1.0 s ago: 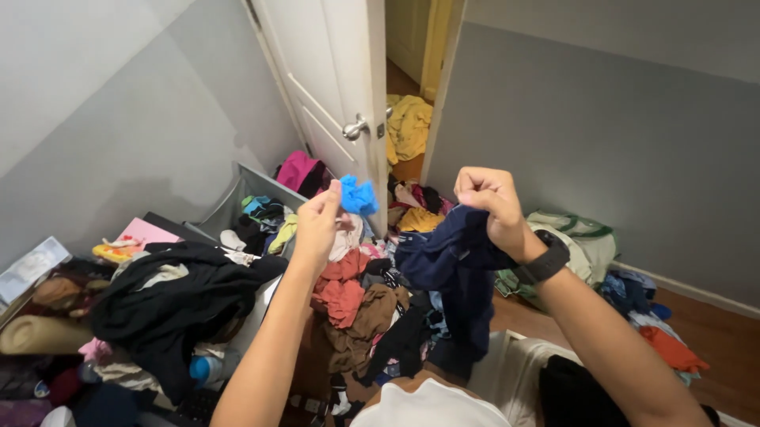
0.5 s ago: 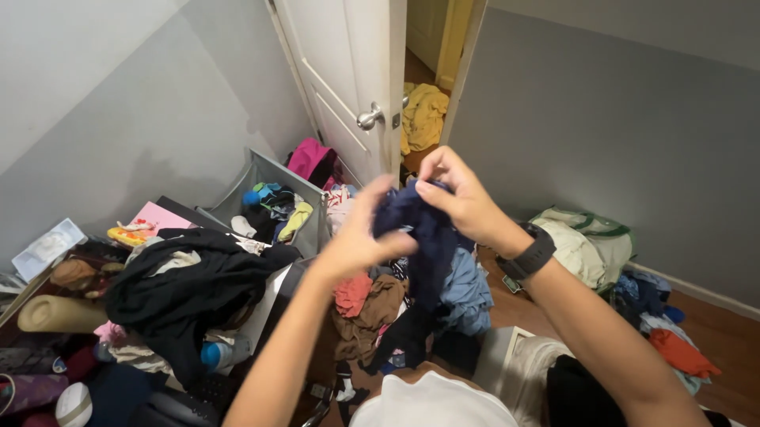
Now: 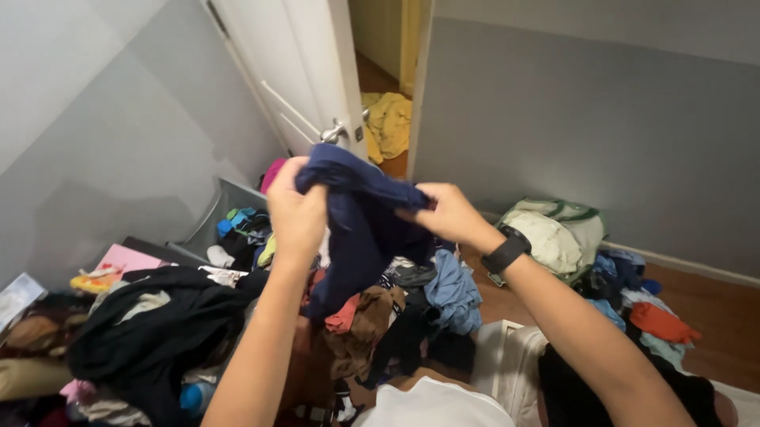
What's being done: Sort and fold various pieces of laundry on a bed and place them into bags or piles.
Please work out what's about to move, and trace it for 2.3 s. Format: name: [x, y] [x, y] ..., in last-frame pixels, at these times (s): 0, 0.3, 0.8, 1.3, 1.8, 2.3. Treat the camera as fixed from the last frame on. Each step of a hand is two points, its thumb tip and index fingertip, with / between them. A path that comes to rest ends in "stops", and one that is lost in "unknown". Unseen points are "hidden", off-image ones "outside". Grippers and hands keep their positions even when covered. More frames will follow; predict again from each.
navy blue garment: [360, 225] [418, 235] [441, 237] [408, 221] [399, 242] [382, 243]
left hand: [327, 175]/[325, 161] [406, 229]/[384, 193] [406, 202]/[392, 206] [373, 194]/[374, 202] [381, 194]/[374, 185] [364, 177]/[382, 182]
right hand: [402, 214]/[402, 198] [419, 159]/[410, 170] [438, 195]/[450, 127] [428, 180]/[431, 141] [414, 209]/[413, 151] [413, 253]/[409, 228]

